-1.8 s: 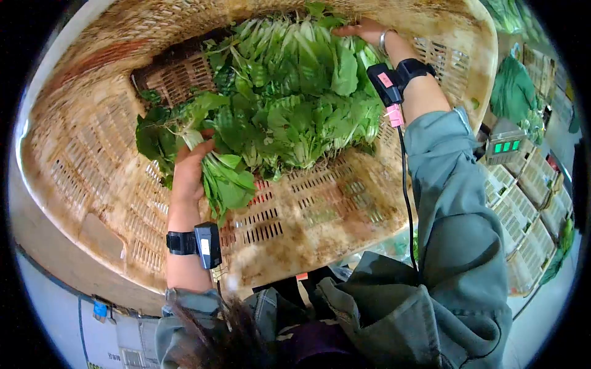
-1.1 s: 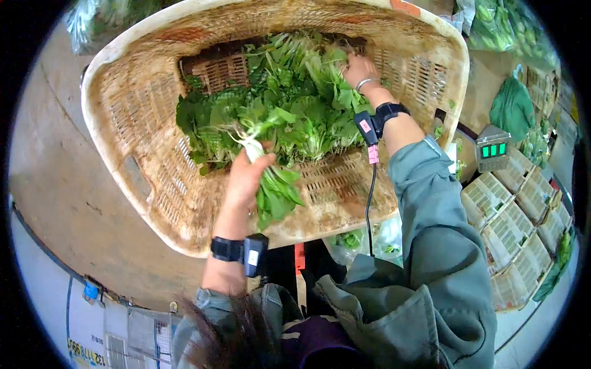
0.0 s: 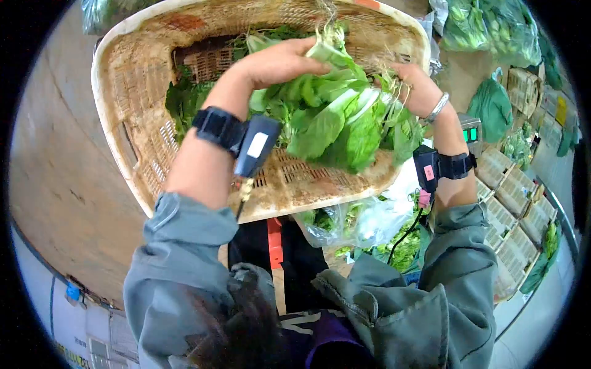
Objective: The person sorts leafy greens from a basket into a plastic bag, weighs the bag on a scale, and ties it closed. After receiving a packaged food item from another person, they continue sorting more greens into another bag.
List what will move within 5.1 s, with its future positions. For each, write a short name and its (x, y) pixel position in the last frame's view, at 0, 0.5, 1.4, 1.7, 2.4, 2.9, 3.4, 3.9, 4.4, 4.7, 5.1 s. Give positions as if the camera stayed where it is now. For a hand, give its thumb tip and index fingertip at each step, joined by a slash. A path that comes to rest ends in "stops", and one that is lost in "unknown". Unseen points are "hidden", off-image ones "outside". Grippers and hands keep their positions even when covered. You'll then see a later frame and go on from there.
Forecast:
bunch of leafy greens: (356, 122) (338, 164) (346, 161) (363, 154) (362, 231) (354, 259) (338, 233) (327, 209) (334, 200) (325, 204) (328, 209)
clear plastic bag: (331, 224) (331, 224) (331, 224) (331, 224) (331, 224) (331, 224) (331, 224) (331, 224) (332, 192) (349, 210) (356, 211)
left hand: (328, 70)/(331, 54) (324, 135)/(335, 122) (328, 161)/(324, 148) (344, 153)/(334, 140) (344, 247)/(326, 209) (384, 255)/(374, 245) (328, 218)/(326, 213) (316, 202)/(308, 197) (304, 207)/(296, 201) (313, 222)/(307, 213) (319, 221)/(308, 212)
right hand: (382, 80)/(375, 63) (331, 99)/(339, 102) (386, 50)/(367, 63) (429, 64)/(397, 72) (393, 237)/(394, 198) (366, 251)/(359, 243) (341, 219)/(337, 205) (324, 196)/(328, 172) (322, 217)/(327, 192) (326, 218)/(319, 202) (324, 214)/(314, 208)

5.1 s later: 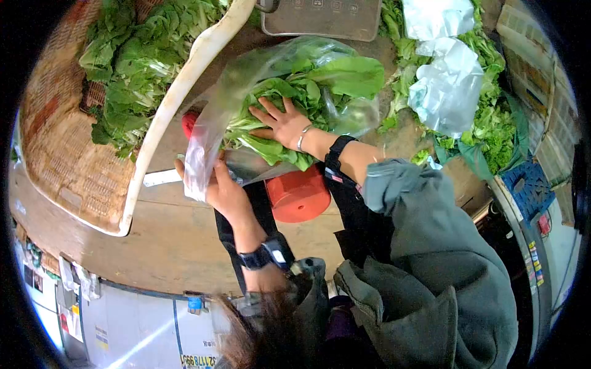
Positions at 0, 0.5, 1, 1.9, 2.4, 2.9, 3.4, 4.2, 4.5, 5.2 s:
bunch of leafy greens: (277, 125) (285, 113) (268, 117) (268, 117) (268, 117) hidden hidden hidden hidden hidden
clear plastic bag: (282, 106) (289, 104) (280, 109) (289, 98) (326, 109) stops
single leafy green stalk: (346, 76) (330, 66) (345, 132) (267, 93) hidden hidden hidden hidden hidden hidden
bunch of leafy greens: hidden hidden hidden hidden (67, 59) (115, 39) (102, 43) (119, 48) (101, 55) (42, 138)
left hand: (210, 161)/(184, 157) (305, 122)/(297, 93) (254, 149)/(247, 148) (305, 137)/(293, 132) (50, 116)/(64, 110) (97, 49)/(102, 51) (95, 48)/(101, 46) (93, 50)/(107, 54) (68, 63)/(87, 47) (40, 129)/(50, 120)
right hand: (275, 135)/(248, 134) (349, 78)/(342, 66) (381, 147)/(376, 133) (275, 85)/(263, 72) (87, 42)/(110, 22) outside (91, 10)/outside (107, 18)/(112, 16) (99, 29)/(104, 22) unknown

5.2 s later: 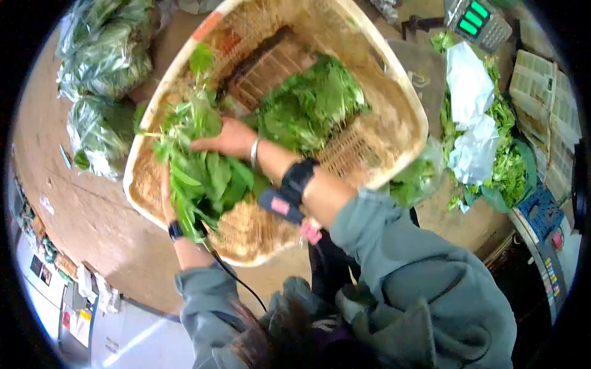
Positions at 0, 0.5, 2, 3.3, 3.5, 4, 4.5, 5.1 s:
clear plastic bag: (416, 177) (416, 177) (416, 177) (417, 170) (415, 168) (431, 172) (455, 183) (424, 178)
bunch of leafy greens: (199, 161) (312, 208) (448, 204) (457, 178) (457, 177) (452, 180) (436, 182) (452, 183)
left hand: (183, 150)/(191, 144) (244, 221)/(243, 208) (409, 198)/(395, 179) (428, 184)/(437, 155) (426, 184)/(436, 157) (418, 193)/(430, 174) (421, 177)/(422, 157) (378, 192)/(374, 175)
right hand: (199, 142)/(205, 126) (327, 225)/(316, 181) (449, 222)/(450, 206) (429, 204)/(427, 197) (439, 183)/(440, 178) (456, 183)/(456, 180) (484, 207)/(470, 198) (466, 194)/(470, 184)

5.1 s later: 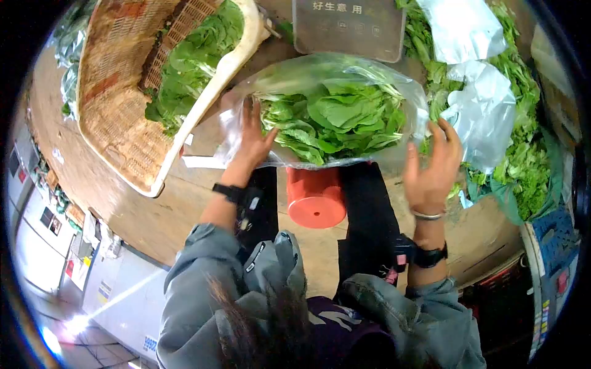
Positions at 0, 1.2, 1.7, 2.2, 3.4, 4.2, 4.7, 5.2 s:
clear plastic bag: (325, 111) (342, 103) stops
bunch of leafy greens: hidden (192, 56) (185, 59) (172, 73) (195, 54) (158, 43) (77, 95) (94, 165)
left hand: (269, 130)/(254, 105) (188, 87)/(193, 89) (202, 80)/(197, 88) (174, 94)/(175, 94) (199, 50)/(215, 50) unknown
right hand: (395, 144)/(403, 121) (207, 57)/(218, 54) (198, 65)/(215, 44) (173, 79)/(167, 63) (187, 23)/(225, 11) (167, 62)/(172, 48) (85, 105)/(103, 68) (152, 223)/(237, 108)

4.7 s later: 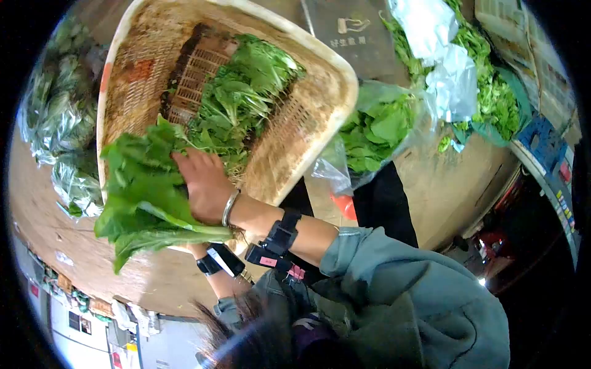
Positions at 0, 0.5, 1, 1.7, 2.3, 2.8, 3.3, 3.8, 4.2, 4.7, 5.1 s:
clear plastic bag: (371, 131) (371, 131) (371, 131) (371, 131) (371, 131) (371, 131) (364, 128) (370, 135) (379, 140) (382, 148) (382, 148)
bunch of leafy greens: (162, 194) (437, 206) (412, 191) (421, 187) (404, 185) (372, 143) (362, 145) (358, 146) (365, 148) (361, 150) (358, 146)
right hand: (175, 202)/(179, 152) (410, 234)/(443, 166) (407, 193)/(421, 151) (408, 206)/(420, 160) (412, 200)/(421, 157) (364, 168)/(358, 158) (333, 183)/(330, 177) (323, 218)/(316, 213) (362, 190)/(355, 183) (446, 148)/(443, 144) (365, 177)/(350, 162)

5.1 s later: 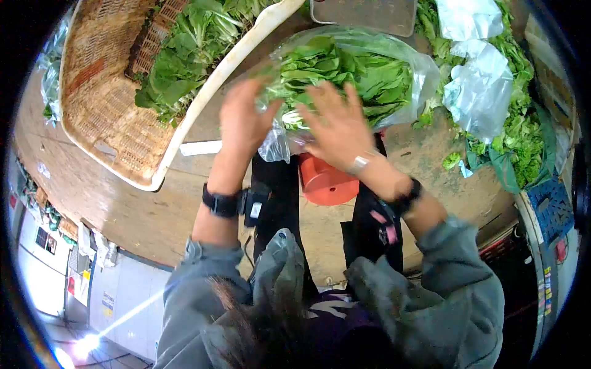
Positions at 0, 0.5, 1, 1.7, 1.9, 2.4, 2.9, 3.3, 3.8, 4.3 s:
clear plastic bag: (351, 83) (322, 75) (225, 84) stops
bunch of leafy greens: (319, 81) (329, 91) (289, 82) hidden hidden hidden hidden hidden hidden hidden
bunch of leafy greens: (222, 18) (222, 18) (222, 18) outside outside outside outside outside outside outside
left hand: (283, 118)/(261, 94) (258, 147)/(270, 141) (163, 118)/(181, 105) (205, 27)/(206, 35) (213, 25)/(217, 37) (227, 21)/(224, 34) (212, 20)/(214, 35) (189, 14)/(210, 18) (171, 3)/(189, 1) (138, 11)/(150, 10)
right hand: (320, 132)/(299, 99) (332, 115)/(303, 85) (305, 129)/(283, 97) outside outside outside outside outside outside outside

